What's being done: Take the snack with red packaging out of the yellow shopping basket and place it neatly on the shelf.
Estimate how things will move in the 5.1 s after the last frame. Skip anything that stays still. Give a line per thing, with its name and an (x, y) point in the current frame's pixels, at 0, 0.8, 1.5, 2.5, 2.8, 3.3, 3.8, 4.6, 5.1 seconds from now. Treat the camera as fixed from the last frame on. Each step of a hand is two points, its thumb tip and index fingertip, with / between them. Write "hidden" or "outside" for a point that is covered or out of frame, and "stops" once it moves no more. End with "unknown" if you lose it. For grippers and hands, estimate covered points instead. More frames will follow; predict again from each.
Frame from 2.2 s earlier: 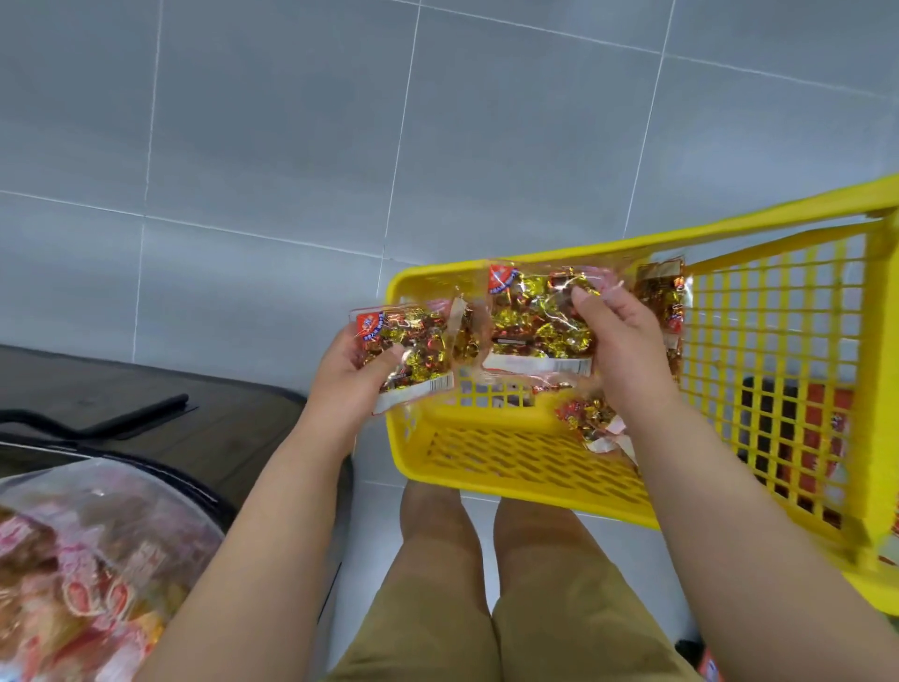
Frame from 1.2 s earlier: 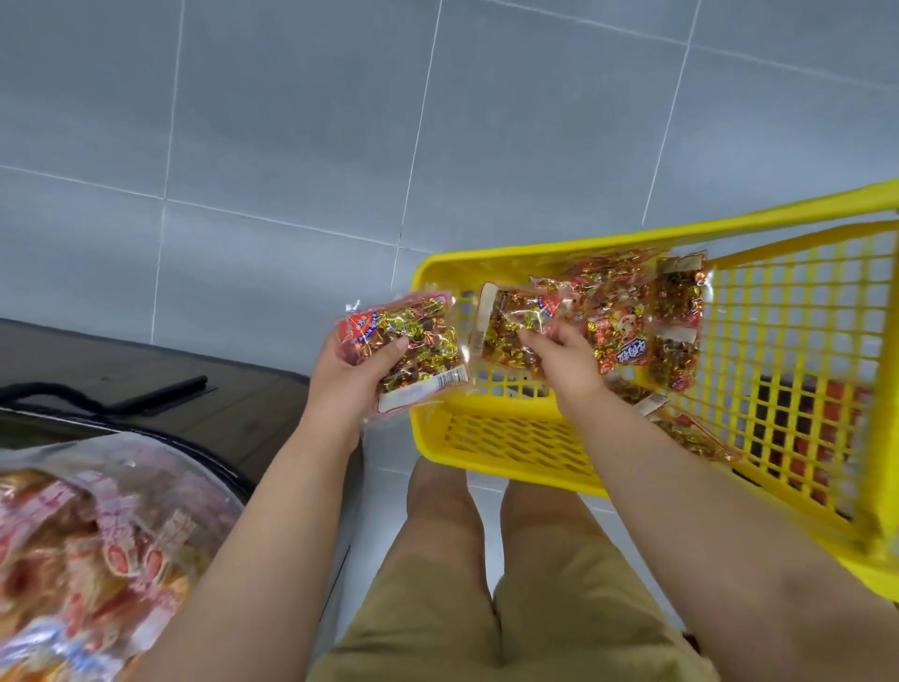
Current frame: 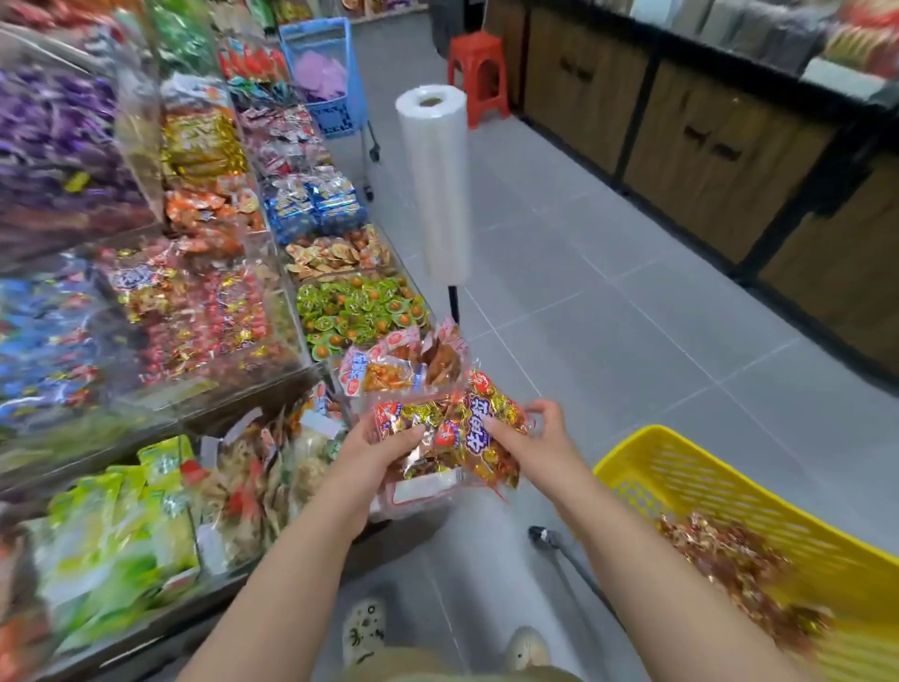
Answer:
red beef snack packet: hidden hidden hidden hidden hidden (11, 334) (25, 333) (74, 322) (98, 299)
red beef snack packet: (419, 447) (87, 411) (42, 355) (85, 320) (80, 334) (129, 300) (157, 319) hidden hidden
red beef snack packet: (489, 433) (96, 391) (134, 285) (156, 294) stops
left hand: (420, 434)/(407, 409) (98, 393)/(114, 379) (20, 341)/(26, 339) (61, 305)/(76, 312) (66, 304)/(96, 319) outside/(19, 317) (19, 312)/(43, 330) (52, 313)/(71, 324) (61, 302)/(71, 313)
right hand: (473, 419)/(508, 415) (105, 395)/(108, 331) (138, 277)/(158, 262) (125, 309)/(95, 260) (119, 313)/(53, 278) (146, 284)/(149, 268) (153, 319)/(146, 276) (156, 312)/(147, 260) (152, 283)/(136, 280)

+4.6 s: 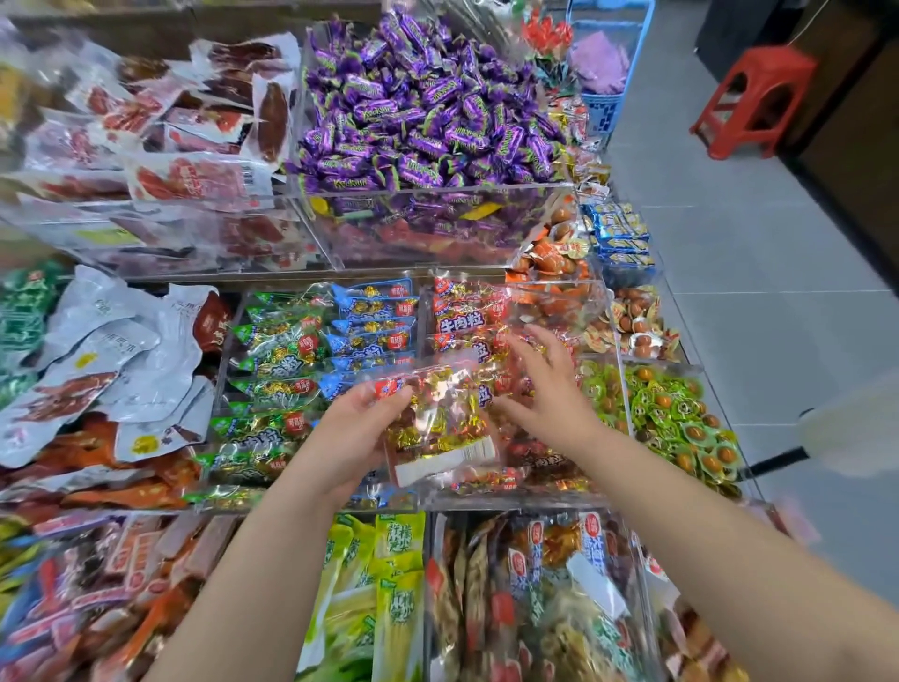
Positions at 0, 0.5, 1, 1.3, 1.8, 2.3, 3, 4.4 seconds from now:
red beef snack packet: (435, 419) (486, 412) (468, 416) (479, 409) (482, 419) (480, 402) (488, 385) (488, 385)
left hand: (410, 391)/(412, 399) (422, 379)/(422, 392) (451, 396)/(434, 371) (487, 394)/(455, 373) (479, 436)/(459, 391) (476, 406)/(451, 374) (501, 407)/(491, 309) (472, 385)/(505, 292)
right hand: (489, 399)/(502, 330) (544, 401)/(532, 394) (469, 388)/(460, 378) (513, 355)/(524, 367) (490, 421)/(509, 387) (496, 403)/(515, 335) (506, 350)/(500, 358) (461, 396)/(528, 307)

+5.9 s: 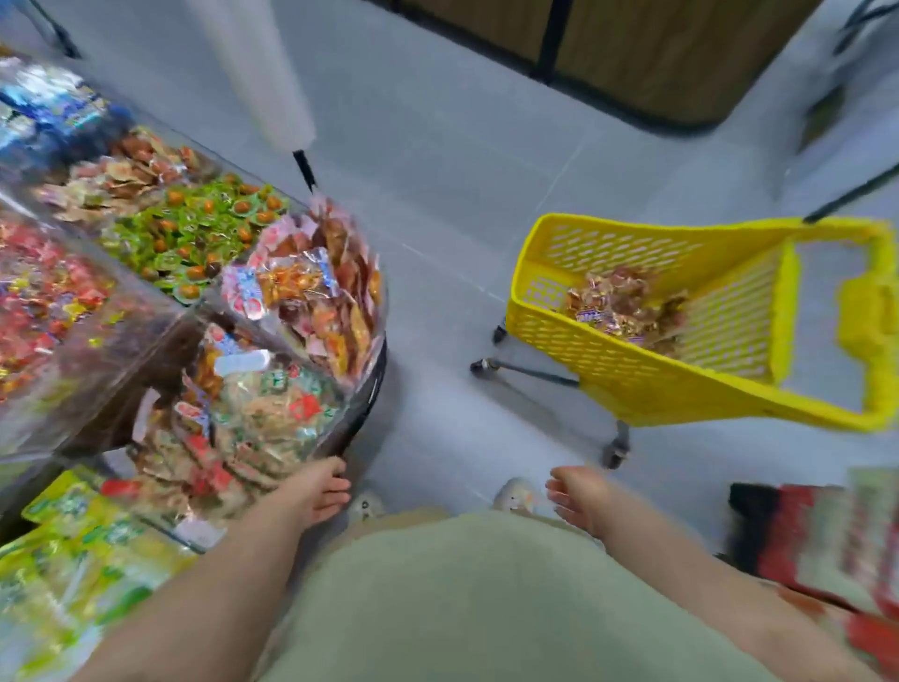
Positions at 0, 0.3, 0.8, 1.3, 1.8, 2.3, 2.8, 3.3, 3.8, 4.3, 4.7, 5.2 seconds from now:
red beef snack packet: hidden hidden (641, 365) (641, 365) (636, 354) (612, 294) (563, 311) (573, 304) hidden hidden hidden hidden
red beef snack packet: hidden hidden hidden hidden hidden hidden (615, 367) (637, 301) (585, 294) (568, 302) (572, 279) (541, 236)
red beef snack packet: hidden hidden hidden hidden hidden hidden hidden (651, 310) (651, 310) (629, 351) (660, 302) (665, 147)
left hand: (348, 468)/(353, 477) (428, 421)/(433, 426) (498, 301)/(497, 305) (535, 262)/(512, 256) (518, 266)/(509, 276) (613, 274)/(608, 276) (568, 295)/(563, 291) (576, 281)/(569, 285) (597, 279)/(580, 274) (579, 285)/(561, 286) (585, 260)/(569, 261) (542, 214)/(531, 210)
right hand: (555, 477)/(556, 482) (661, 447)/(664, 446) (681, 341)/(679, 340) (661, 335)/(654, 336) (652, 351)/(638, 353) (636, 274)/(630, 279) (623, 367)/(616, 355) (652, 296)/(648, 301) (622, 314)/(617, 327) (615, 371)/(631, 385) (643, 330)/(650, 334) (622, 207)/(610, 200)

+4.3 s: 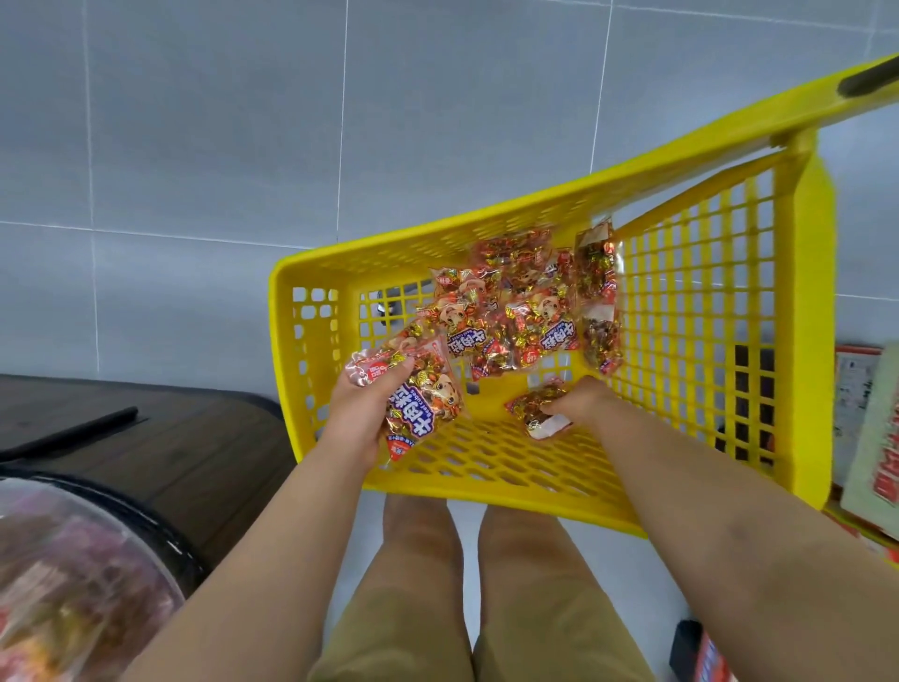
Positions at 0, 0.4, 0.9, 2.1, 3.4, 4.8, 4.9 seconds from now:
red beef snack packet: (410, 394) (376, 425) outside outside outside outside outside
red beef snack packet: (542, 409) (552, 407) hidden hidden outside outside outside
left hand: (414, 360)/(392, 351) (381, 383)/(362, 365) outside unknown
right hand: (537, 406)/(568, 400) (549, 402)/(568, 362) (270, 613)/(243, 544) outside outside outside outside

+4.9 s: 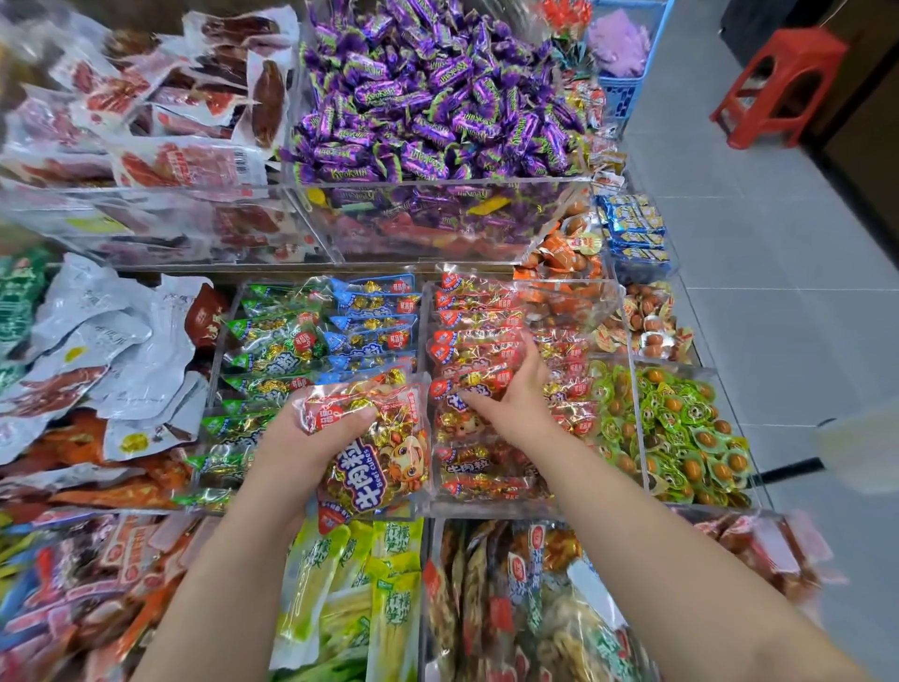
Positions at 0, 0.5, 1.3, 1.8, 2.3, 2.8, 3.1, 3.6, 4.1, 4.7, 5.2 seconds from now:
red beef snack packet: hidden hidden hidden (375, 452) (430, 460) (507, 420) (478, 426) (475, 461) (473, 448) (486, 457) (487, 450)
red beef snack packet: (368, 447) (401, 445) (471, 491) (472, 432) (496, 427) hidden hidden hidden hidden hidden hidden
left hand: (377, 415)/(357, 394) (412, 415)/(391, 397) (457, 417)/(439, 421) (352, 390)/(354, 405) (424, 442)/(420, 417) (426, 384)/(413, 374) (432, 422)/(403, 376) (441, 435)/(418, 392) (461, 443)/(440, 393) (486, 454)/(484, 336) (494, 469)/(483, 342)
right hand: (457, 389)/(520, 325) (490, 396)/(570, 351) (497, 475)/(503, 433) (490, 450)/(516, 440) (522, 423)/(539, 398) (526, 444)/(546, 396) (501, 434)/(515, 427) (472, 444)/(521, 387) (475, 433)/(504, 398) (513, 383)/(514, 389) (485, 437)/(515, 371)

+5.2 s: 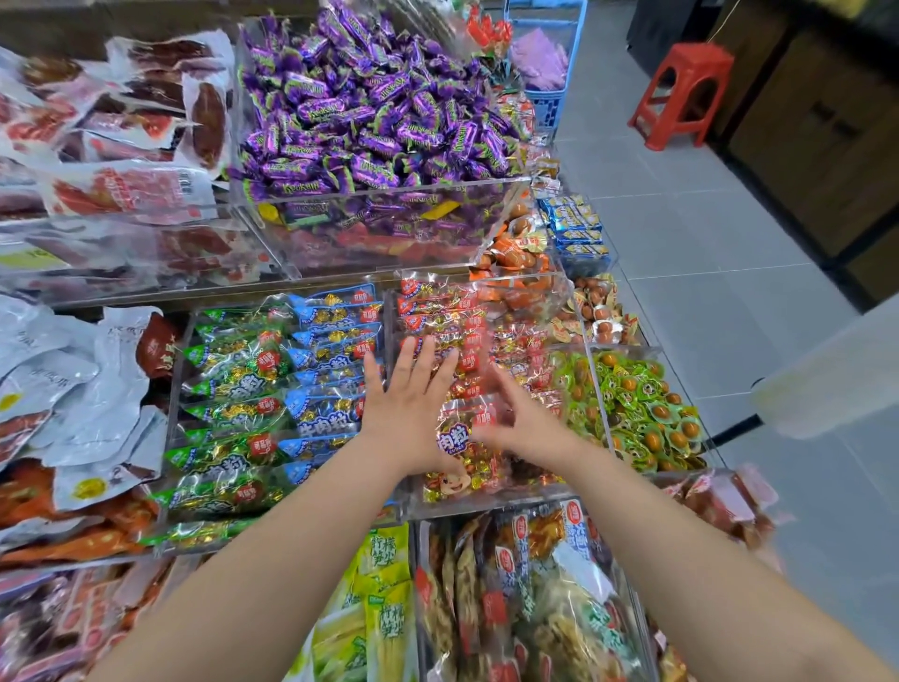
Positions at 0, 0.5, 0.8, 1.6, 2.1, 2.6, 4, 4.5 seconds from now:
left hand: (473, 463)/(448, 340) (463, 461)/(457, 344) (462, 455)/(456, 339) (550, 594)/(555, 611) outside outside outside outside
right hand: (461, 431)/(482, 366) (446, 476)/(501, 361) (440, 476)/(496, 358) (653, 658)/(648, 651) outside outside outside outside

